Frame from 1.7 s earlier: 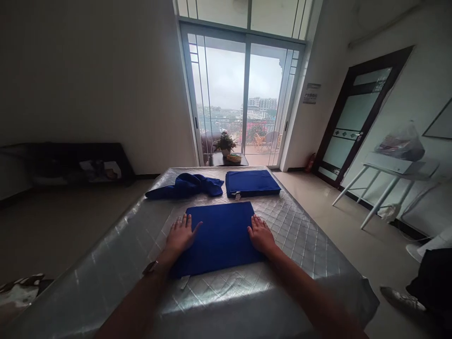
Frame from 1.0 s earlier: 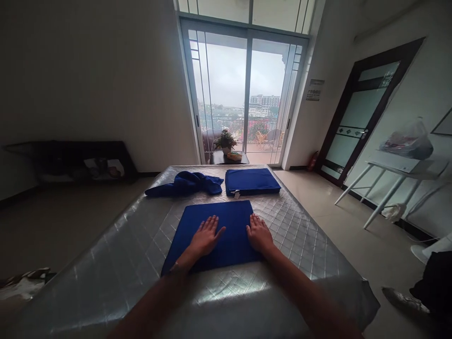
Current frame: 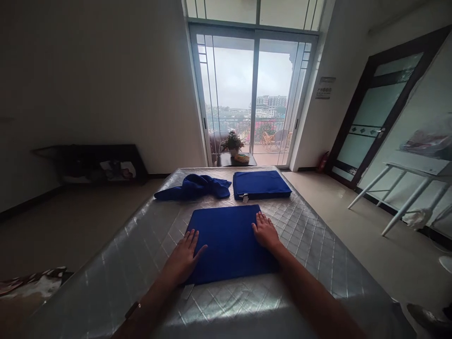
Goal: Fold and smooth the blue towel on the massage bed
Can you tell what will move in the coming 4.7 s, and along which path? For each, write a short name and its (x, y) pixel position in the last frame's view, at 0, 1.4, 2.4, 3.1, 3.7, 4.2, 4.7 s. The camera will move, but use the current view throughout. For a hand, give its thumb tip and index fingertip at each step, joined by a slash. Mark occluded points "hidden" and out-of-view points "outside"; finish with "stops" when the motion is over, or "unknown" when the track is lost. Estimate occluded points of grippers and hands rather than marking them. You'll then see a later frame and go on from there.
left hand: (206, 248)/(198, 232) (208, 225)/(202, 217) unknown
right hand: (253, 225)/(257, 214) (254, 224)/(258, 215) (251, 215)/(256, 206) (253, 216)/(254, 207) (252, 215)/(256, 206) (252, 220)/(256, 211) (253, 222)/(255, 212)

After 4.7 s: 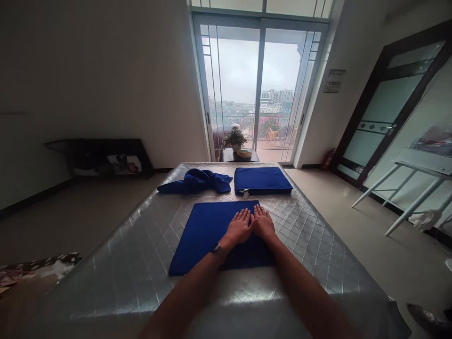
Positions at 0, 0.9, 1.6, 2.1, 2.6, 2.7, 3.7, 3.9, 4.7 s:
left hand: (257, 221)/(251, 211) (214, 232)/(203, 220) (219, 252)/(215, 234) (218, 257)/(210, 237) (247, 258)/(246, 237) (235, 258)/(234, 238) (194, 263)/(190, 243) (195, 262)/(190, 242) (191, 264)/(191, 243)
right hand: (253, 217)/(255, 207) (254, 236)/(258, 223) (256, 236)/(258, 223) (259, 254)/(261, 238) stops

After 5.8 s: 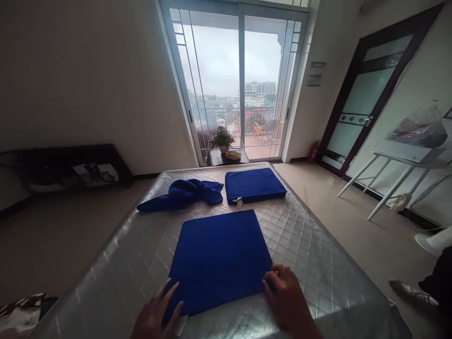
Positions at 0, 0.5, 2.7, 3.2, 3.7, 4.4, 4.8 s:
folded blue towel: (220, 257) (220, 257) (219, 255) (239, 293) (269, 275) (253, 165) (254, 182)
left hand: (177, 307)/(178, 288) (179, 313)/(182, 312) unknown
right hand: (268, 279)/(265, 282) (267, 281)/(265, 283) (282, 282)/(269, 278) (344, 272)/(333, 267) (363, 241)/(347, 227) (286, 170)/(282, 169) (284, 193)/(281, 191)

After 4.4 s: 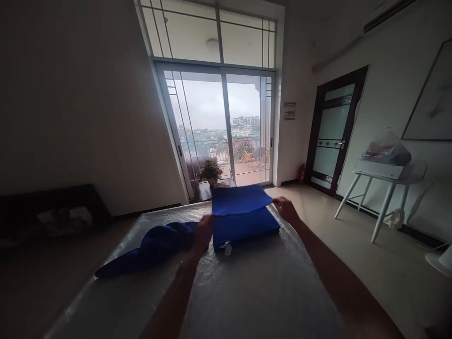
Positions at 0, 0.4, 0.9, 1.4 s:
folded blue towel: (240, 200) (244, 218) stops
left hand: (212, 217)/(217, 217) (220, 243)/(224, 239) (218, 243)/(221, 241) (203, 251)/(197, 243)
right hand: (275, 203)/(271, 203) (278, 228)/(274, 226) stops

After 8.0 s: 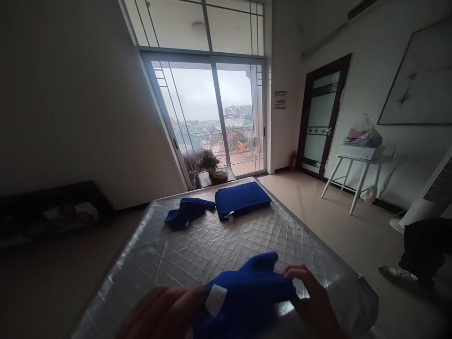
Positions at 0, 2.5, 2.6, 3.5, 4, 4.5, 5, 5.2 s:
blue towel with white tag: (247, 292) (212, 268) (211, 270) (216, 275) (216, 272) (216, 271) (220, 271) (215, 274)
right hand: (286, 285)/(285, 281) (295, 250)/(291, 254) (298, 252)/(294, 254) (268, 219)/(269, 215) (273, 218)/(270, 217) stops

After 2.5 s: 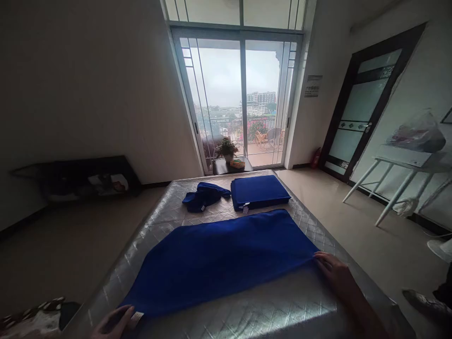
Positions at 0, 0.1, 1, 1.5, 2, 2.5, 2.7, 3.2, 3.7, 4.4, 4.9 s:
right hand: (317, 258)/(312, 261) (320, 261)/(315, 262) (286, 217)/(286, 212) (291, 217)/(287, 214) (293, 217)/(288, 213) (291, 217)/(287, 213) (289, 217)/(287, 213) (282, 218)/(277, 212) (231, 234)/(233, 224) (283, 220)/(287, 213) (222, 238)/(226, 225)

